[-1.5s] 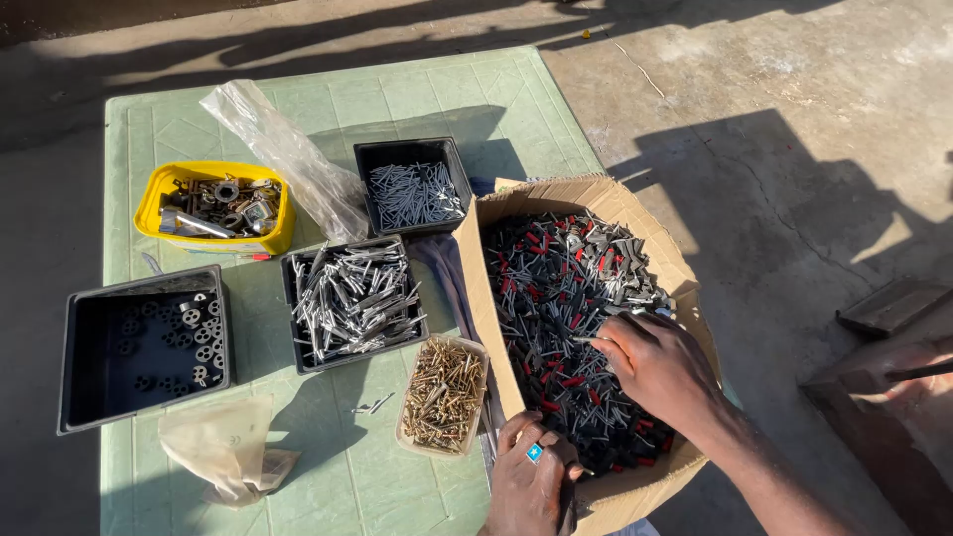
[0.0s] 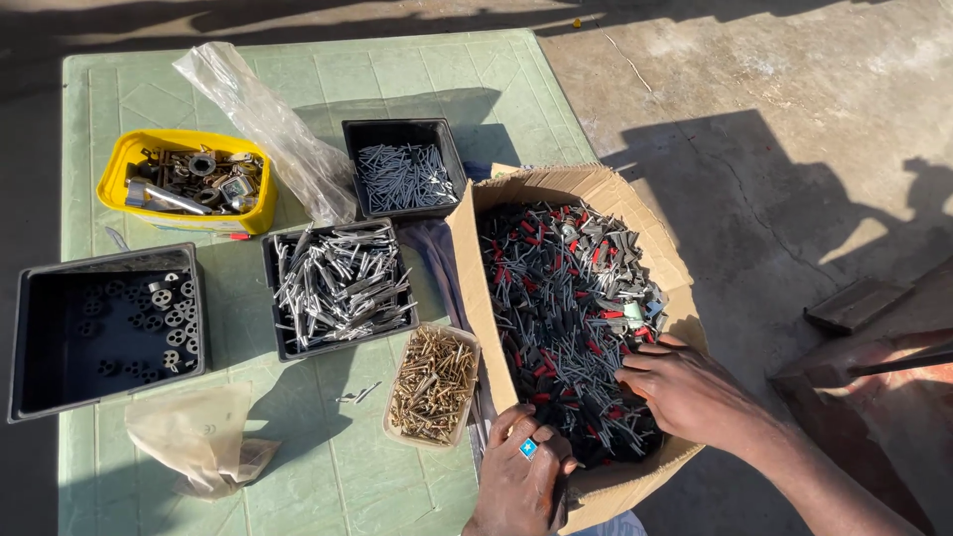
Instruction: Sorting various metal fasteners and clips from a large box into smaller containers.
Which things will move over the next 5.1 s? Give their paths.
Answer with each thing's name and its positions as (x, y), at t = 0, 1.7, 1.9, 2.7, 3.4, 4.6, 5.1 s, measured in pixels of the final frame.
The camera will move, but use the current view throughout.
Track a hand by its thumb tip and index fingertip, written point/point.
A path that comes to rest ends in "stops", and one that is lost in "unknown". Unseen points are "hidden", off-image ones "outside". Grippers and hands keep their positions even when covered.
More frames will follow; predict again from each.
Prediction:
left hand: (567, 452)/(566, 457) (562, 445)/(560, 454) (548, 451)/(535, 427) (548, 448)/(553, 457) (514, 443)/(511, 423) (556, 457)/(563, 461) (557, 456)/(563, 458)
right hand: (641, 393)/(617, 377) (599, 388)/(599, 387) (575, 306)/(577, 313) (615, 391)/(604, 394) (623, 413)/(607, 406) (587, 396)/(599, 414) (575, 371)/(560, 363)

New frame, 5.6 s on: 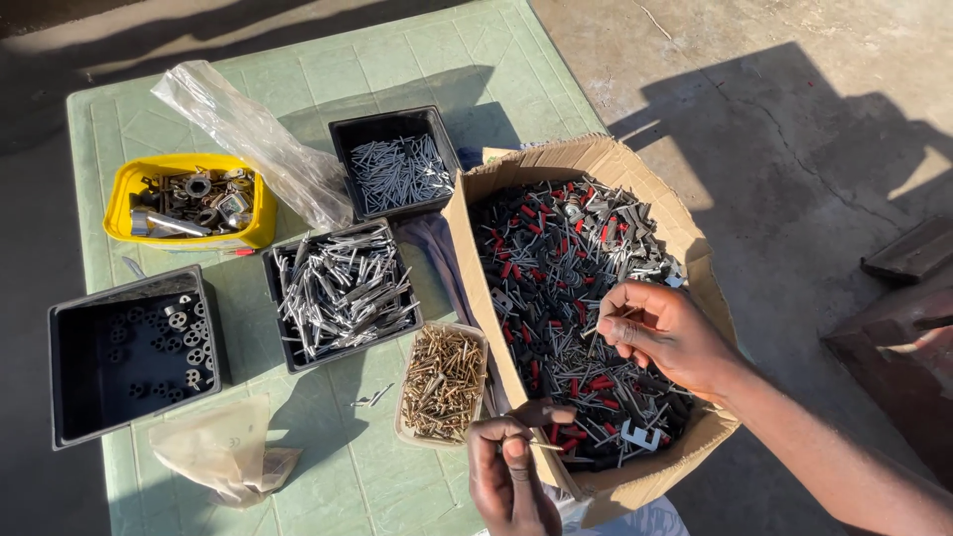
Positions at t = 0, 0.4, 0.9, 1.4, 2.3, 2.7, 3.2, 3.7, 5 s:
handful of brass screws: (542, 444) (530, 403) (510, 417) (493, 422) (526, 417) (530, 435) hidden hidden hidden
left hand: (513, 442)/(532, 440) (494, 388)/(528, 375) (471, 394)/(507, 386) (457, 402)/(487, 396) (499, 391)/(534, 381) (512, 396)/(533, 402) (563, 388)/(587, 383) (499, 380)/(527, 384) (497, 382)/(528, 390)
right hand: (600, 327)/(603, 333) (567, 404)/(556, 401) (616, 331)/(597, 326) (606, 345)/(605, 352) (595, 363)/(574, 343) (635, 325)/(614, 312) (607, 368)/(607, 354) (600, 360)/(581, 363) (591, 369)/(589, 367)

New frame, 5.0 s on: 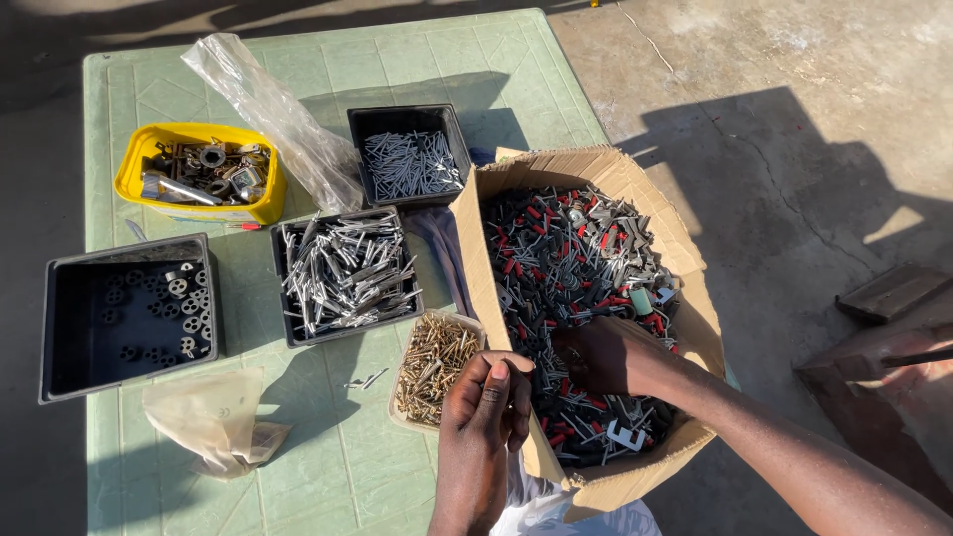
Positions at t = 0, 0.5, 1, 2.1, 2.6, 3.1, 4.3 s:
handful of brass screws: hidden hidden hidden (518, 378) (510, 382) (500, 385) hidden
left hand: (504, 362)/(531, 373) (602, 364)/(586, 365) (563, 333)/(566, 353) (510, 334)/(526, 348) (502, 340)/(518, 351) (485, 343)/(506, 355) (534, 358)/(553, 366)
right hand: (585, 367)/(584, 364) (599, 358)/(601, 354) (622, 343)/(602, 317) (616, 401)/(649, 414) (606, 368)/(622, 379) (638, 352)/(629, 355) (614, 331)/(615, 333)

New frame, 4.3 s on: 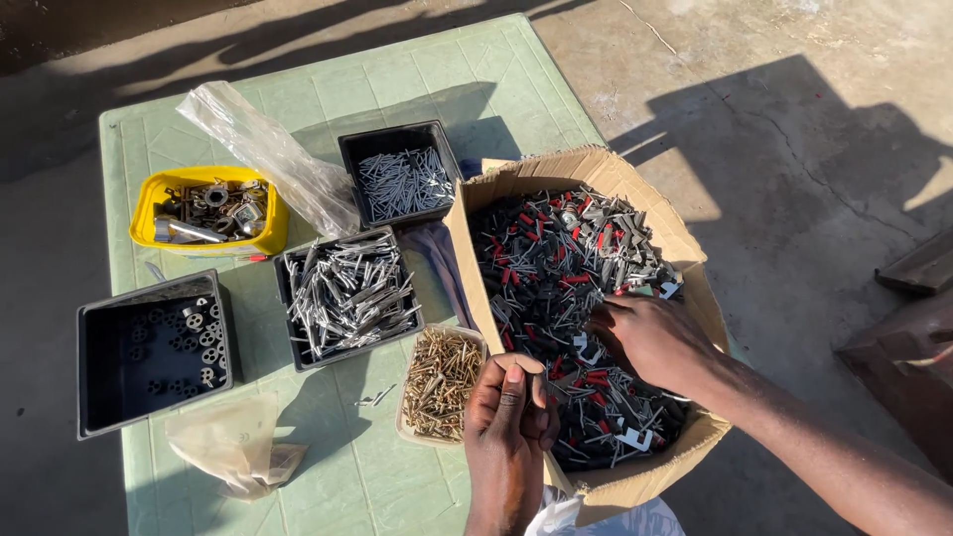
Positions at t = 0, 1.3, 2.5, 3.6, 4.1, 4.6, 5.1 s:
left hand: (518, 366)/(538, 372) (517, 364)/(539, 372) (507, 366)/(532, 377) (500, 373)/(522, 377) (500, 375)/(521, 379) (482, 381)/(505, 384) (464, 385)/(484, 388)
right hand: (610, 330)/(611, 331) (598, 294)/(603, 299) (598, 340)/(602, 349) (639, 398)/(647, 407) (600, 355)/(591, 350) (557, 379)/(567, 383) (623, 366)/(624, 367)

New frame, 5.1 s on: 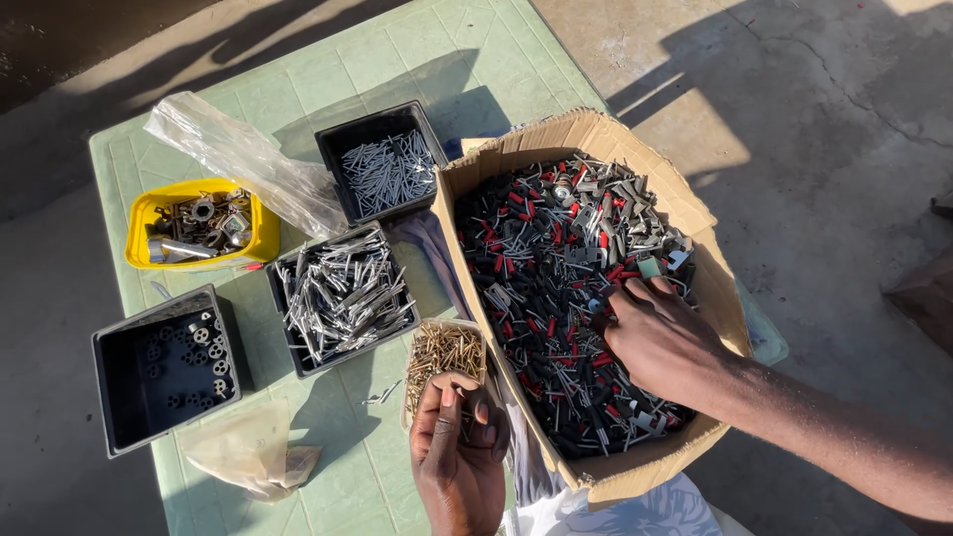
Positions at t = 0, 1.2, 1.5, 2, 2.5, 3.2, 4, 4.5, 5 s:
handful of brass screws: (468, 420) (471, 430) (465, 430) (471, 428) (478, 419) (451, 421) (450, 430) (451, 428) (478, 423)
left hand: (450, 391)/(472, 392) (449, 391)/(471, 391) (443, 392)/(466, 390) (454, 387)/(472, 395) (445, 381)/(477, 382) (423, 390)/(447, 391) (420, 396)/(444, 397) (427, 394)/(450, 395) (458, 387)/(484, 397)
right hand: (630, 347)/(631, 349) (587, 401)/(582, 403) (590, 399)/(584, 411) (593, 395)/(587, 404) (535, 396)/(529, 398) (609, 382)/(602, 384) (538, 382)/(528, 377) (560, 360)/(561, 360) (577, 373)/(566, 378)

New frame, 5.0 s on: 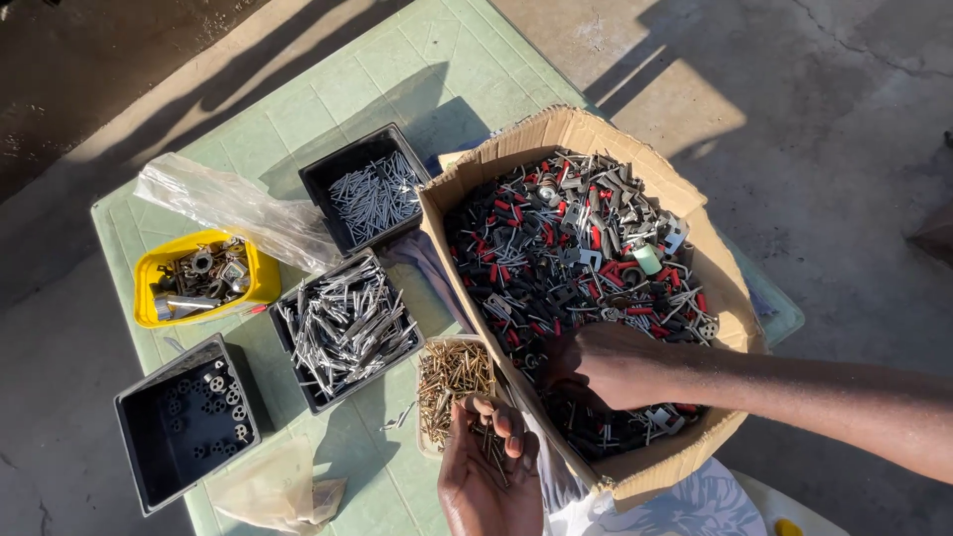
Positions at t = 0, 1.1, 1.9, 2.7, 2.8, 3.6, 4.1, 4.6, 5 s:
handful of brass screws: (487, 444) (473, 452) (467, 462) (473, 458) (468, 463) (503, 439) (496, 449) (481, 456) (466, 460)
left hand: (463, 409)/(489, 417) (448, 422)/(469, 422) (446, 423)/(464, 430) (442, 427)/(467, 426) (436, 429)/(461, 428) (467, 403)/(500, 400) (479, 412)/(493, 418) (461, 415)/(475, 425) (447, 422)/(461, 425)
right hand: (584, 377)/(574, 384) (555, 353)/(557, 357) (632, 356)/(643, 361) (560, 377)/(570, 393) (564, 377)/(569, 395) (510, 390)/(509, 386) (604, 357)/(568, 320) (642, 420)/(641, 423) (630, 367)/(621, 371)

